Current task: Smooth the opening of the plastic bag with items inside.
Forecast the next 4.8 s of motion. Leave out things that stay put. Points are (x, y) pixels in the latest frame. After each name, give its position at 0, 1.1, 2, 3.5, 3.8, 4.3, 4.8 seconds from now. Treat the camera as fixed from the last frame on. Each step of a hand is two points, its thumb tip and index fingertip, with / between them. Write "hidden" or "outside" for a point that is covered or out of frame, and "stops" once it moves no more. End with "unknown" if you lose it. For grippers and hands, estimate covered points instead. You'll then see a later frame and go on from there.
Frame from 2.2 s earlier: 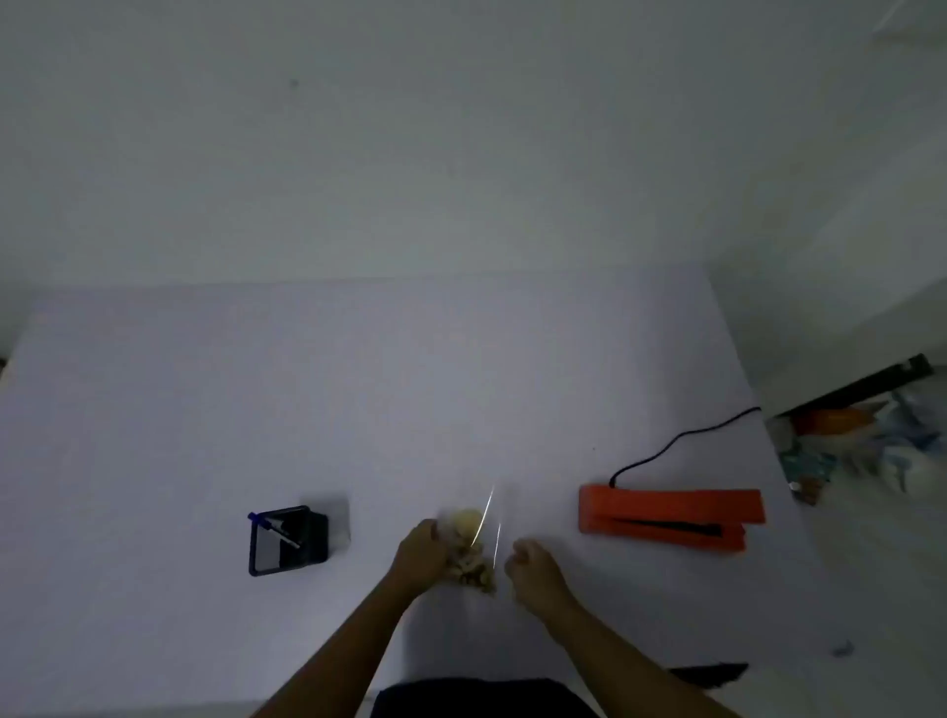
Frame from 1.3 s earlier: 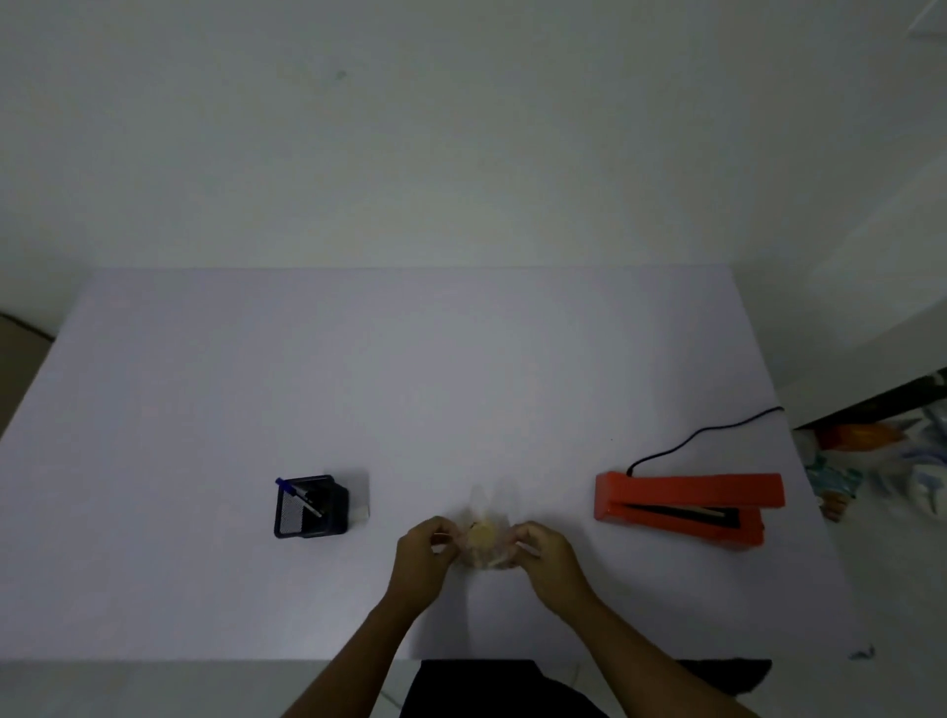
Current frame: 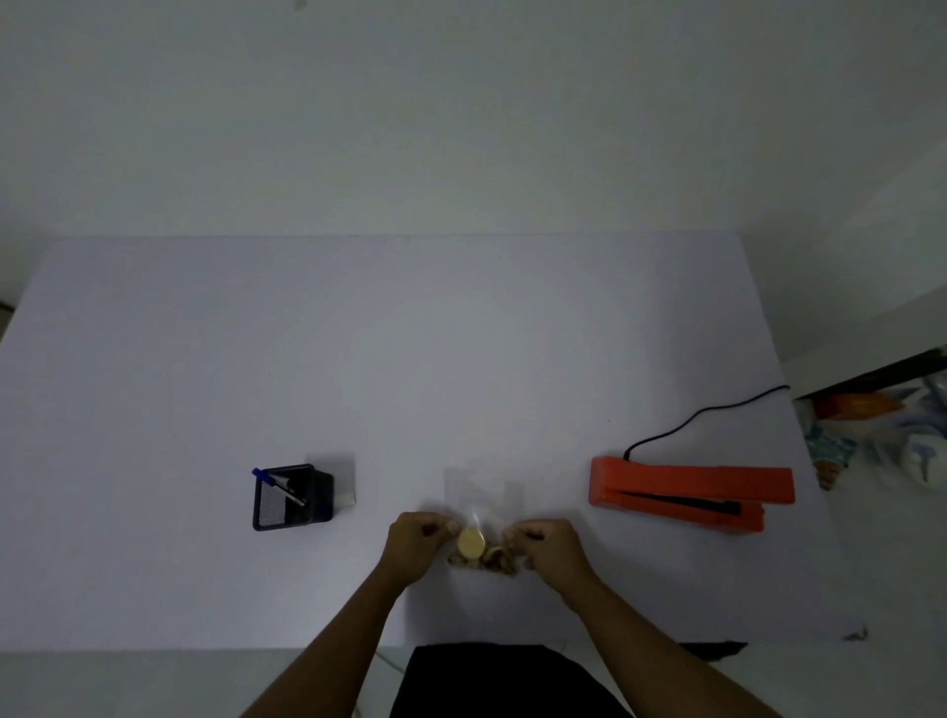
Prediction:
clear plastic bag of dried slices: (482, 533) (499, 532) (496, 503) (493, 507) (497, 508) (493, 516) (474, 540)
left hand: (453, 527)/(462, 535) (509, 551)/(484, 532) (533, 609)/(504, 527) (533, 618)/(512, 527) (535, 617)/(513, 526) (531, 622)/(511, 530) (459, 503)/(436, 481)
right hand: (509, 534)/(506, 538) (521, 519)/(522, 540) (520, 451)/(507, 458) (522, 465)/(507, 482) (533, 457)/(521, 457) (507, 513)/(507, 492) (508, 511)/(507, 510)

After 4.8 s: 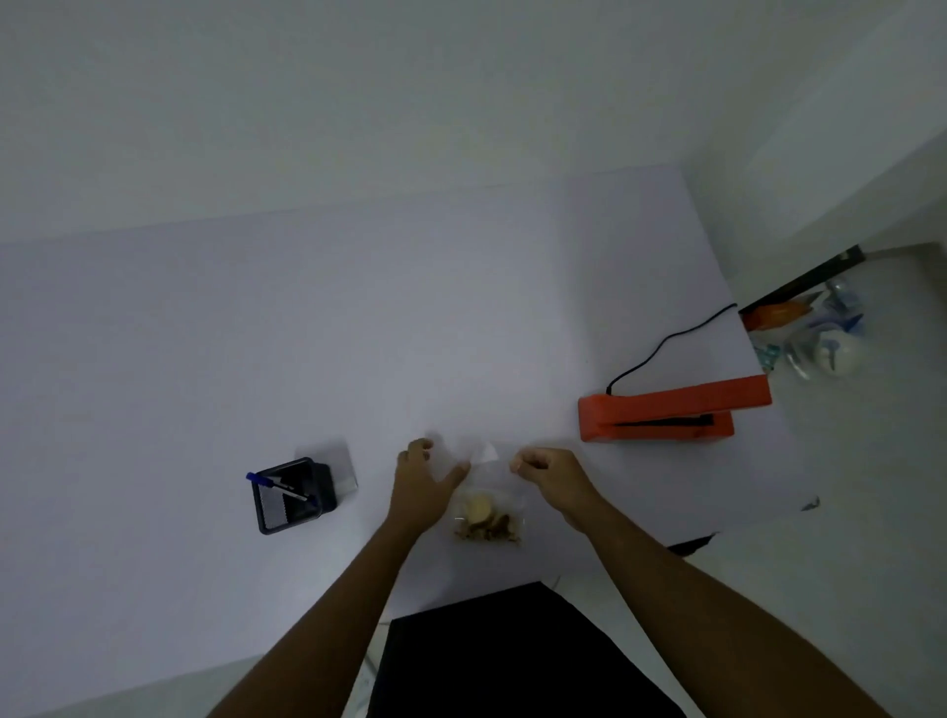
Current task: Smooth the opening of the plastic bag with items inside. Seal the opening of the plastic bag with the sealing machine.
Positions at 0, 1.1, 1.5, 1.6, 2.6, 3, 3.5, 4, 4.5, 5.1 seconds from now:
clear plastic bag of dried slices: (487, 496) (649, 480) (689, 473) (689, 471) (677, 467) stops
orange heat sealer: (666, 412) (666, 412) (666, 412) (666, 412) (666, 412) (666, 412) (666, 412) (666, 412) (666, 412) (711, 417)
left hand: (467, 465)/(438, 449) (626, 460)/(633, 468) (657, 447)/(669, 451) (653, 442)/(661, 448) (650, 449)/(654, 466) (650, 446)/(648, 465) (666, 455)/(671, 467) stops
right hand: (513, 463)/(511, 462) (682, 477)/(678, 483) (713, 463)/(708, 460) (711, 461)/(705, 460) (705, 451)/(691, 456) (698, 458)/(683, 465) (701, 453)/(687, 462) (698, 449)/(682, 461) (726, 430)/(717, 456) (762, 378)/(768, 389)

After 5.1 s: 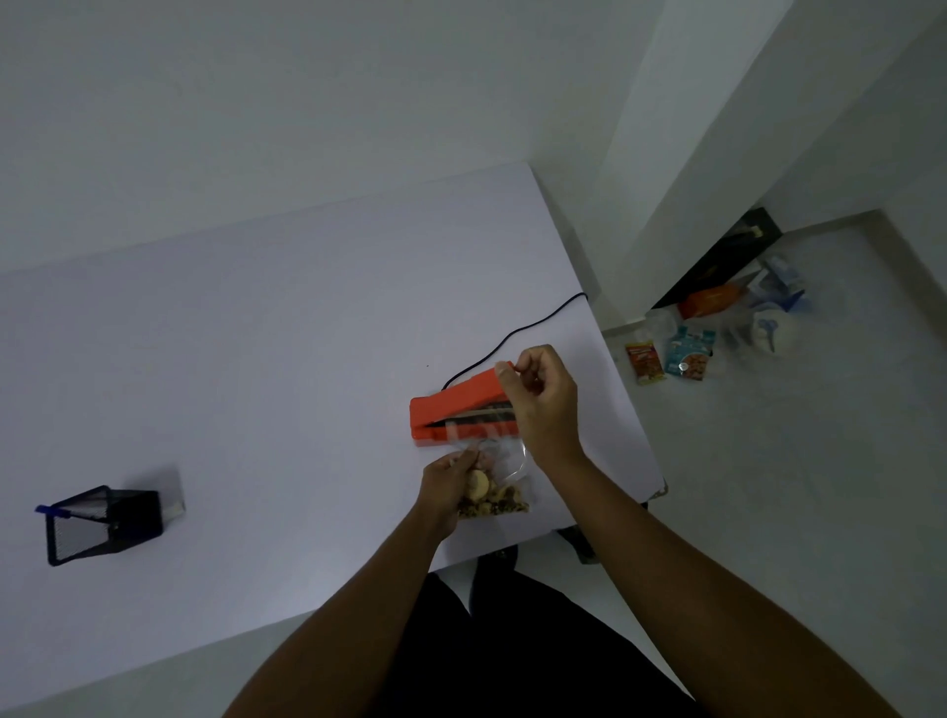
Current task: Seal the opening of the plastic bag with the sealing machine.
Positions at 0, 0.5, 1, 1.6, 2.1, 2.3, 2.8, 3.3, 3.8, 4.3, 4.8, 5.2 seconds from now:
left hand: (476, 447)/(487, 461) (474, 447)/(485, 458) (475, 444)/(483, 456) (475, 445)/(482, 456) (472, 446)/(481, 458) (470, 448)/(481, 458) (472, 448)/(482, 459) (471, 449)/(483, 458) (472, 449)/(482, 458) (472, 450)/(482, 459) (470, 449)/(480, 452) (469, 440)/(479, 444)
right hand: (503, 365)/(517, 376) (542, 376)/(546, 394) (552, 386)/(550, 405) (551, 390)/(549, 410) (549, 393)/(551, 407) (549, 392)/(546, 407) (549, 393)/(545, 408) (550, 393)/(545, 411) (552, 397)/(551, 403) (535, 414)/(525, 400) (553, 437)/(554, 405) (547, 442)/(555, 403)

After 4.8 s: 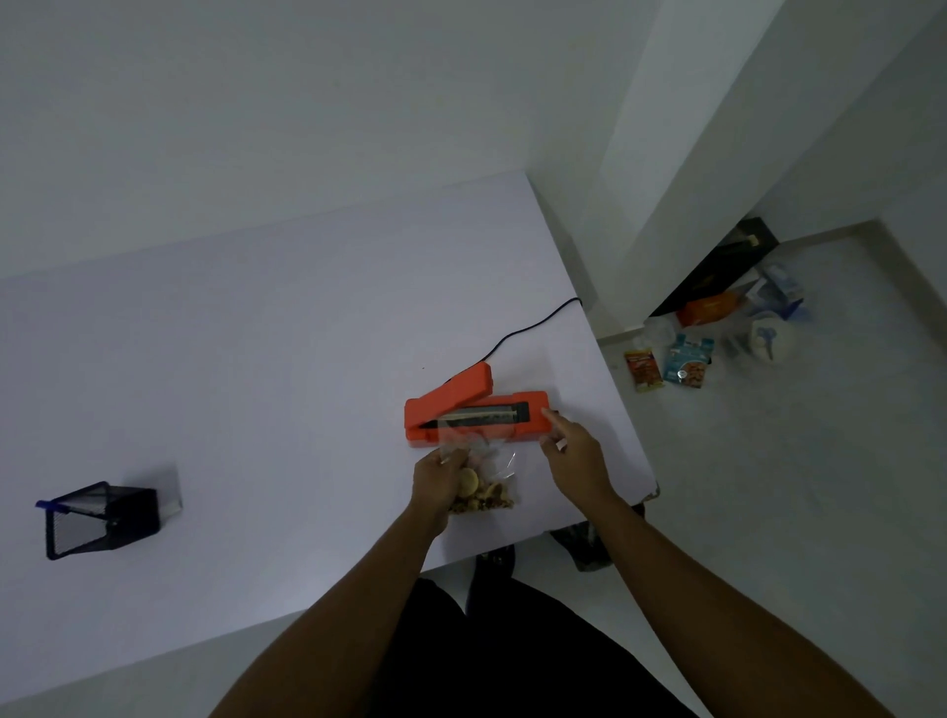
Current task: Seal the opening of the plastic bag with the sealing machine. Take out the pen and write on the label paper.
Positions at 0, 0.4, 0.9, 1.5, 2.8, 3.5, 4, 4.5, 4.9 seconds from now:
clear plastic bag of dried slices: (481, 468) (480, 464) (501, 457) (375, 502) (288, 458) stops
black mesh pen holder: (104, 518) (104, 518) (104, 518) (104, 518) (104, 518) (104, 518) (105, 524) (90, 456) (55, 459)
blue marker pen: (71, 509) (71, 509) (71, 509) (71, 509) (71, 509) (71, 509) (65, 511) (48, 457) (44, 469)
left hand: (463, 449)/(473, 453) (462, 440)/(472, 444) (482, 437)/(494, 437) (345, 487)/(363, 484) (244, 479)/(237, 466) (15, 526)/(20, 535) (50, 543)/(31, 575) outside/(8, 511) outside
right hand: (546, 438)/(547, 407) (539, 443)/(547, 405) (541, 440)/(542, 411) (427, 521)/(402, 504) (301, 465)/(311, 464) (70, 504)/(69, 513) (61, 515)/(74, 516) (62, 440)/(53, 426) (42, 429)/(10, 479)

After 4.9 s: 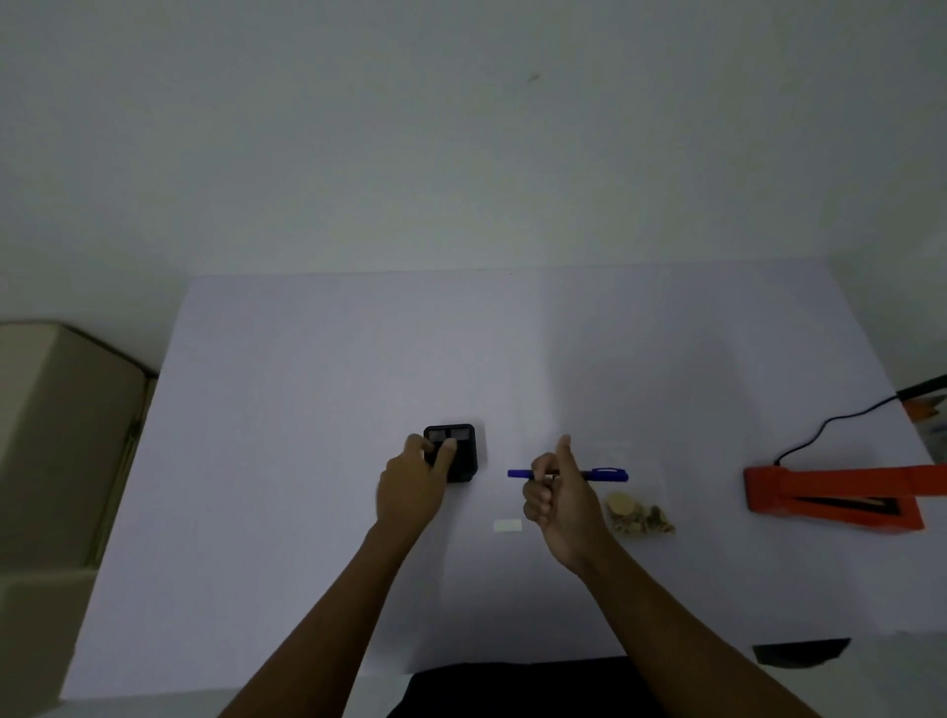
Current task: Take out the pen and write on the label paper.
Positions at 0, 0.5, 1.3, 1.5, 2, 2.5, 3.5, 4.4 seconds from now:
blue marker pen: (570, 475) (547, 468) (595, 489) (568, 511) (567, 516) (578, 518) (560, 508) (518, 509)
left hand: (451, 442)/(433, 460) (512, 490)/(518, 525) (442, 514)/(450, 524) (449, 507)/(447, 500) (446, 518)/(441, 511) (500, 530)/(497, 498) (498, 526)/(495, 512) (500, 514)/(494, 521)
right hand: (562, 438)/(541, 478) (517, 460)/(530, 489) (575, 472)/(579, 496) (551, 490)/(552, 521) (549, 494)/(548, 527) (566, 491)/(544, 520) (539, 511)/(526, 513) (512, 527)/(507, 530)

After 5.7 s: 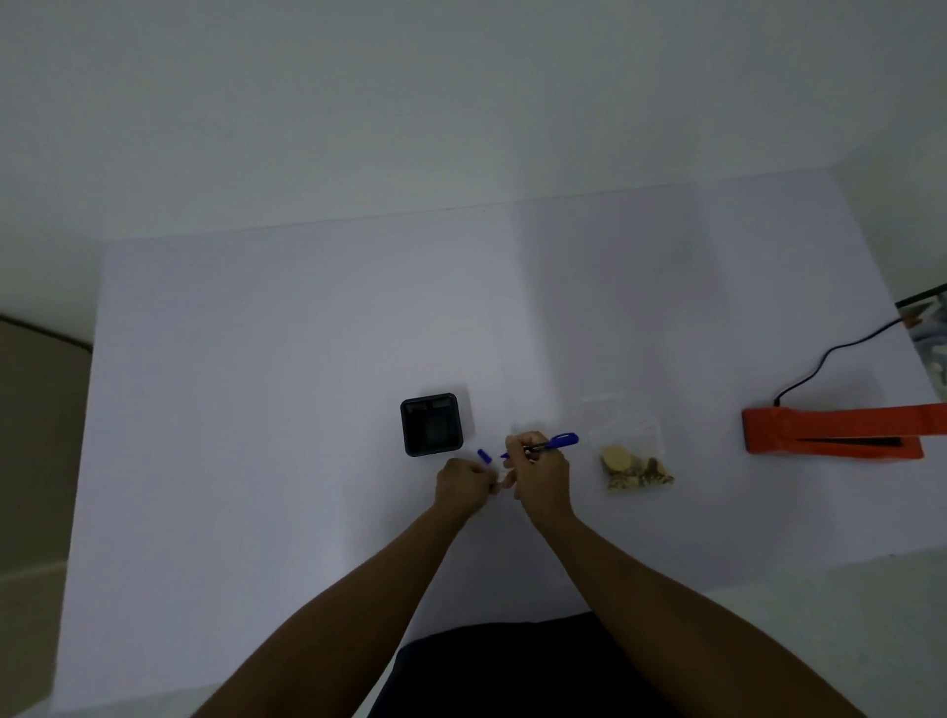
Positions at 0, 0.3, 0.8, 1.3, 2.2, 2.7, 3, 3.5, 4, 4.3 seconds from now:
blue marker pen: (540, 447) (523, 473) stops
right hand: (511, 442)/(510, 456) (500, 464)/(500, 486) (502, 464)/(508, 489) (504, 464)/(507, 488) (503, 467)/(508, 492) stops

